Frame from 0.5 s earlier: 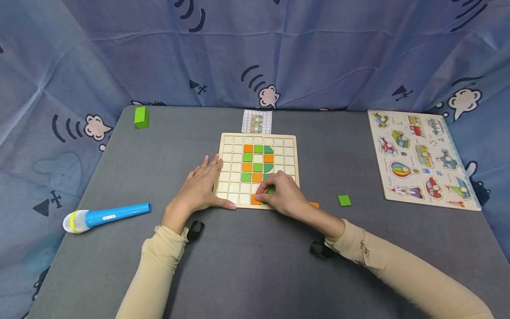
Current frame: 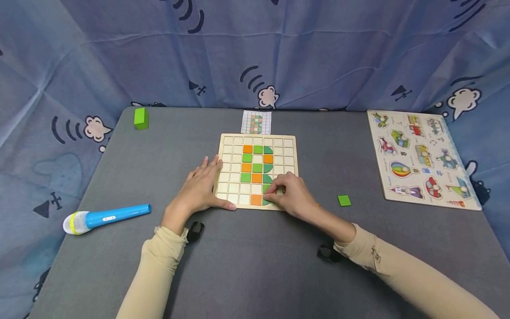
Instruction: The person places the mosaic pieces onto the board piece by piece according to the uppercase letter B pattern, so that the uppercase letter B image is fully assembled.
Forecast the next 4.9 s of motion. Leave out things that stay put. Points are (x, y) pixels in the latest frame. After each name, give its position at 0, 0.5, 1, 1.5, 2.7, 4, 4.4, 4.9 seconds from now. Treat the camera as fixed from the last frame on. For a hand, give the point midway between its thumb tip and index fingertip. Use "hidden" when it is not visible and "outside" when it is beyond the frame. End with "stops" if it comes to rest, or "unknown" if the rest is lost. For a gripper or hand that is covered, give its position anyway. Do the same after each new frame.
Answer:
green square mosaic tile: (344, 200) (344, 200) (344, 200) (344, 200) (277, 183) (244, 199) stops
right hand: (274, 197) (311, 188) (343, 193) (345, 201) (286, 182) (254, 198) (274, 201) (304, 201)

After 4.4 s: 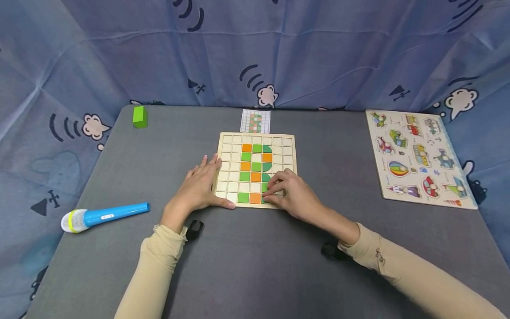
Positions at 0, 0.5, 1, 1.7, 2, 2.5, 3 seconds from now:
orange square mosaic tile: (311, 207) (311, 207) (311, 207) (303, 183) (284, 180) (252, 185) (244, 186)
right hand: (273, 200) (303, 200) (317, 208) (311, 186) (293, 182) (261, 186) (254, 187)

